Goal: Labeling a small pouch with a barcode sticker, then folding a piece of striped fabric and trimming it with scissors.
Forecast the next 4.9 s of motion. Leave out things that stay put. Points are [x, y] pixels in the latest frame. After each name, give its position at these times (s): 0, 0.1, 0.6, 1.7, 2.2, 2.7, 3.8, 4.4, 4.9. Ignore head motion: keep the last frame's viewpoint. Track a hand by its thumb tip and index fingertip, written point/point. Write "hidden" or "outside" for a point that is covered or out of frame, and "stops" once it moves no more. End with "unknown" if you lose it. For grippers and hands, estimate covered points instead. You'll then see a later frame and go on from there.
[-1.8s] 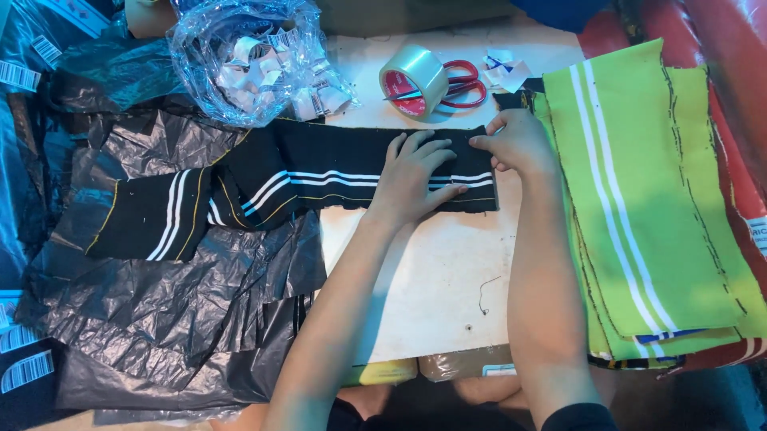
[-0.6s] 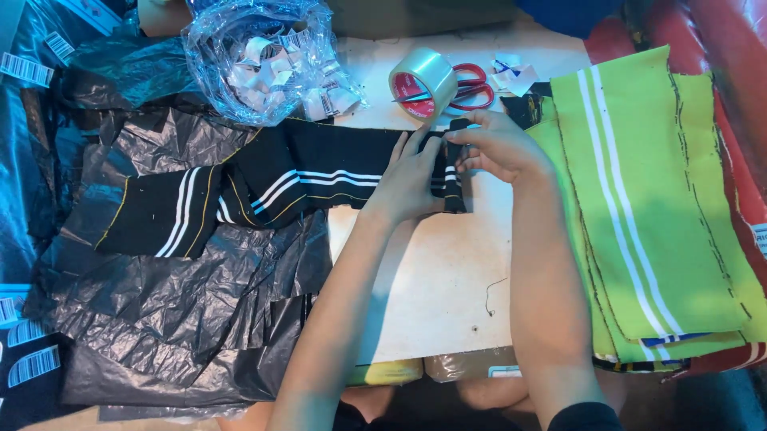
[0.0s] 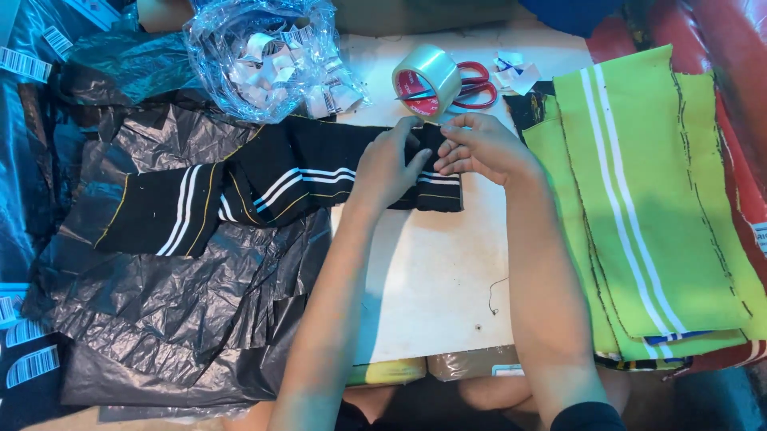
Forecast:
left hand: [426, 155]/[422, 124] [422, 154]/[421, 125] [424, 150]/[419, 122] [428, 138]/[415, 112] [423, 144]/[411, 115] [408, 121]/[404, 116] [431, 179]/[429, 134] [427, 177]/[427, 136] [424, 161]/[427, 133]
right hand: [441, 127]/[440, 128] [459, 117]/[459, 118] [448, 147]/[449, 129] [449, 149]/[458, 124] [433, 205]/[436, 180] [413, 185]/[424, 176] [442, 136]/[433, 124] [446, 128]/[440, 119] [448, 134]/[459, 143]

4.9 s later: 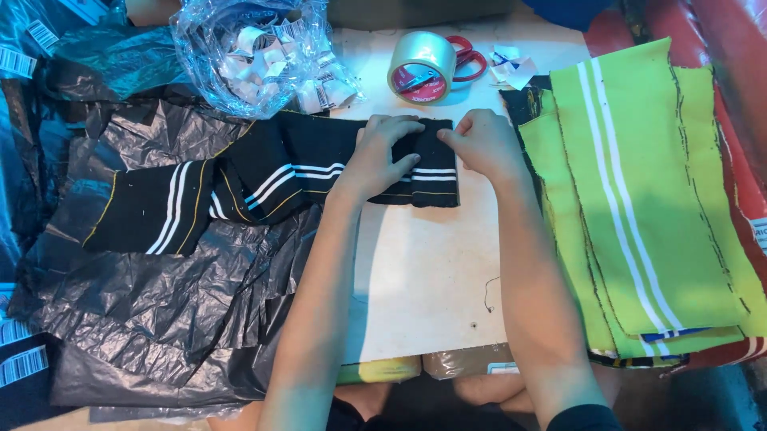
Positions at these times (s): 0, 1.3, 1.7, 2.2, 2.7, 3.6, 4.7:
black fabric strip with white stripes: [284, 169] [295, 180] [287, 182] [288, 181] [287, 181] [287, 180] [296, 186]
left hand: [419, 157]/[422, 128] [452, 192]/[441, 149] [389, 145]/[394, 134] [383, 128]/[387, 118] [383, 127]/[387, 118] [400, 136]/[401, 126] [421, 156]/[421, 141]
right hand: [443, 130]/[455, 139] [451, 113]/[460, 108] [453, 106]/[456, 103] [410, 131]/[408, 118] [408, 138]/[403, 122] [453, 130]/[456, 134] [439, 143]/[446, 141]

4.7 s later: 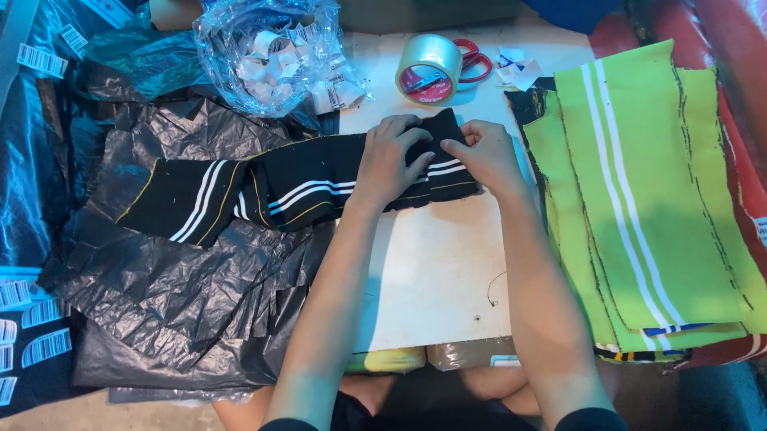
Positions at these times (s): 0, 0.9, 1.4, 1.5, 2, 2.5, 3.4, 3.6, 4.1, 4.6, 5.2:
black fabric strip with white stripes: [307, 181] [314, 169] [314, 170] [314, 169] [312, 172] [311, 170] [312, 169] [327, 174] [317, 178] stops
left hand: [427, 154]/[427, 139] [431, 152]/[427, 137] [436, 168]/[431, 139] [438, 174]/[431, 140] [440, 177]/[432, 144] [439, 170]/[434, 156] [432, 169]/[435, 155] [447, 179]/[451, 162] [438, 181]/[437, 162] [395, 135]/[406, 114] [395, 131]/[405, 117]
right hand: [444, 141]/[451, 139] [450, 140]/[453, 139] [453, 136]/[451, 137] [453, 135]/[454, 138] [464, 124]/[466, 127] [463, 118]/[464, 126] [458, 123]/[468, 123] [478, 117]/[484, 115] [463, 112]/[458, 114] [434, 128]/[428, 109] [413, 153]/[412, 126]

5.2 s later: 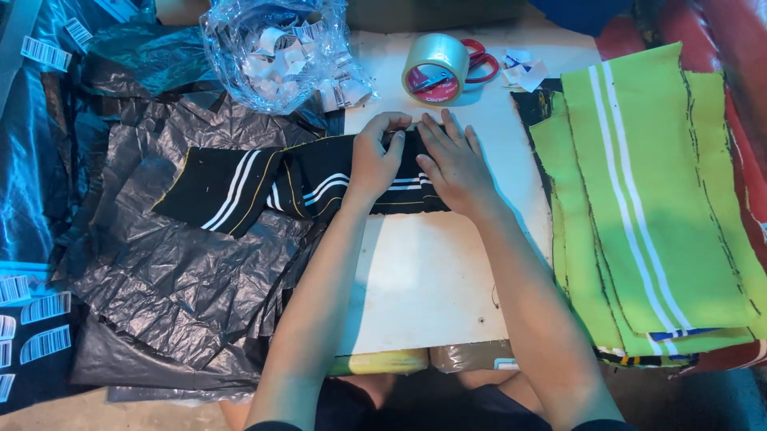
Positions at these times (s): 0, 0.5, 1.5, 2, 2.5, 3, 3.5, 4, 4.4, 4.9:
black fabric strip with white stripes: [316, 177] [318, 178] [322, 174] [322, 174] [335, 169] [346, 172] [334, 174] [318, 174] stops
left hand: [400, 132]/[409, 118] [395, 130]/[406, 113] [420, 152]/[427, 129] [423, 149]/[427, 124] [425, 144]/[431, 128] [445, 161]/[445, 141] [437, 167]/[437, 144] [375, 124]/[385, 112] [376, 125]/[386, 114] [384, 125]/[391, 115]
right hand: [417, 154]/[416, 127] [404, 170]/[407, 136] [442, 147]/[457, 142] [447, 145]/[458, 137] [468, 140]/[476, 129] [477, 126]/[484, 119] [466, 117]/[457, 115] [421, 137]/[415, 115] [393, 168]/[392, 133] [425, 143]/[444, 150]

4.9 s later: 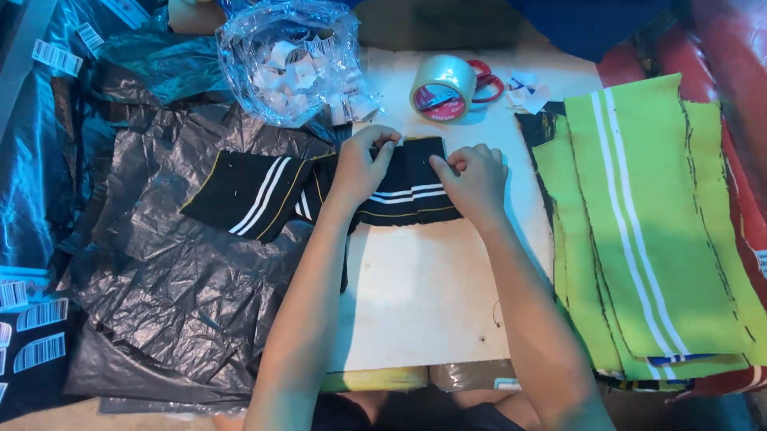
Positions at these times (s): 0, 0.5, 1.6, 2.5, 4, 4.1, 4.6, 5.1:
black fabric strip with white stripes: [326, 189] [341, 181] [359, 171] [360, 175] [366, 177] [365, 175] [350, 175] [334, 177]
left hand: [390, 142]/[399, 133] [397, 148]/[407, 139] [364, 126]/[353, 124] [444, 181]/[449, 150] [450, 171]/[449, 153] [454, 175]/[454, 159] [421, 165]/[422, 153] [393, 152]/[399, 142]
right hand: [430, 160]/[448, 167] [468, 145]/[480, 152] [473, 146]/[477, 141] [474, 139]/[489, 119] [481, 146]/[493, 142] [486, 143]/[494, 140] [475, 135]/[463, 131] [407, 176]/[406, 145]

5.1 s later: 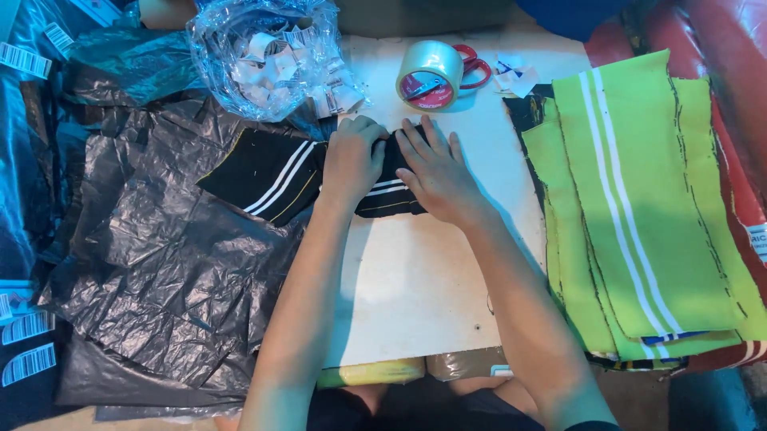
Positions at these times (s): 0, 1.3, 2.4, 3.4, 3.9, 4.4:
black fabric strip with white stripes: [321, 172] [379, 161] [371, 155] [356, 158] [340, 156] [330, 159]
left hand: [381, 144]/[387, 134] [358, 111]/[355, 107] [237, 103]/[258, 145] [431, 180]/[442, 160] [415, 166]/[420, 153] [378, 136]/[390, 115]
right hand: [396, 168]/[394, 137] [472, 134]/[485, 135] [479, 136]/[495, 122] [488, 115]/[489, 116] [459, 127]/[453, 121] [390, 185]/[395, 142]

